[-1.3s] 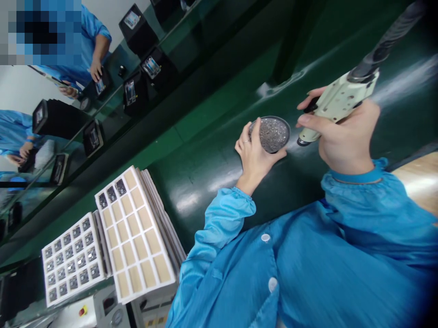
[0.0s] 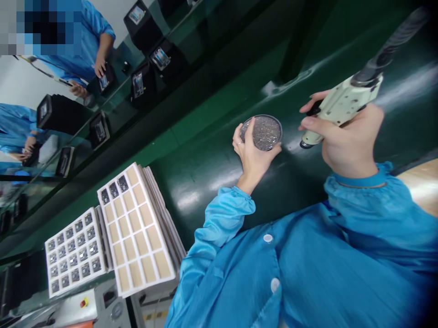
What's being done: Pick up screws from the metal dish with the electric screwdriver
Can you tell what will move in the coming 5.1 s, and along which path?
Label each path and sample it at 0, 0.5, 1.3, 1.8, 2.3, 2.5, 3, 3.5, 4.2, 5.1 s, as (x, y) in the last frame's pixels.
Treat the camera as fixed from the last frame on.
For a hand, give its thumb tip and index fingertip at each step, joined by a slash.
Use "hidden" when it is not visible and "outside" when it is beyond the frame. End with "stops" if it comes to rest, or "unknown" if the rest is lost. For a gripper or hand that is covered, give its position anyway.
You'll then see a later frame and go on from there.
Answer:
round metal dish of screws: (262, 133) (270, 131) (260, 132) (265, 134) (251, 131) (220, 128) (243, 134) (267, 137) (263, 126) (269, 127)
pale green electric screwdriver: (342, 104) (337, 108) (339, 106) (344, 104) (345, 102) (345, 101) (341, 103) (344, 101) (336, 103) (329, 107)
left hand: (282, 147)/(257, 120) (286, 144)/(255, 119) (280, 144)/(244, 122) (278, 147)/(247, 122) (268, 141)/(233, 122) (237, 134)/(204, 124) (253, 149)/(232, 119) (275, 155)/(258, 119) (249, 142)/(232, 117) (277, 144)/(260, 112)
right hand: (297, 124)/(310, 99) (291, 129)/(305, 103) (292, 124)/(309, 99) (299, 119)/(315, 97) (301, 116)/(320, 94) (300, 115)/(321, 93) (299, 118)/(318, 95) (297, 119)/(316, 95) (293, 123)/(308, 98) (291, 124)/(303, 101)

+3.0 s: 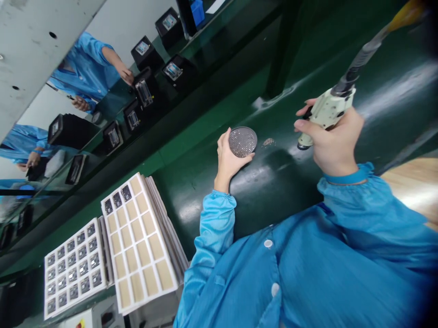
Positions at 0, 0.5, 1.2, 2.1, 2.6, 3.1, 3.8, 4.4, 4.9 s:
round metal dish of screws: (242, 142) (264, 145) (260, 135) (266, 135) (249, 137) (264, 137) stops
pale green electric screwdriver: (327, 111) (329, 110) (322, 112) (316, 115) (317, 114) (316, 116) (272, 109) (276, 110) (272, 110)
left hand: (253, 156)/(231, 128) (274, 161)/(255, 128) (248, 149)/(231, 127) (275, 151)/(256, 122) (240, 146)/(230, 132) (275, 151)/(247, 126) (267, 156)/(244, 123) (236, 140)/(238, 135) (247, 145)/(248, 137)
right hand: (291, 125)/(306, 105) (290, 127)/(304, 105) (286, 130)/(298, 108) (285, 131)/(294, 111) (286, 130)/(295, 111) (286, 131)/(295, 112) (251, 120)/(253, 105) (250, 124)/(256, 99) (254, 126)/(268, 103)

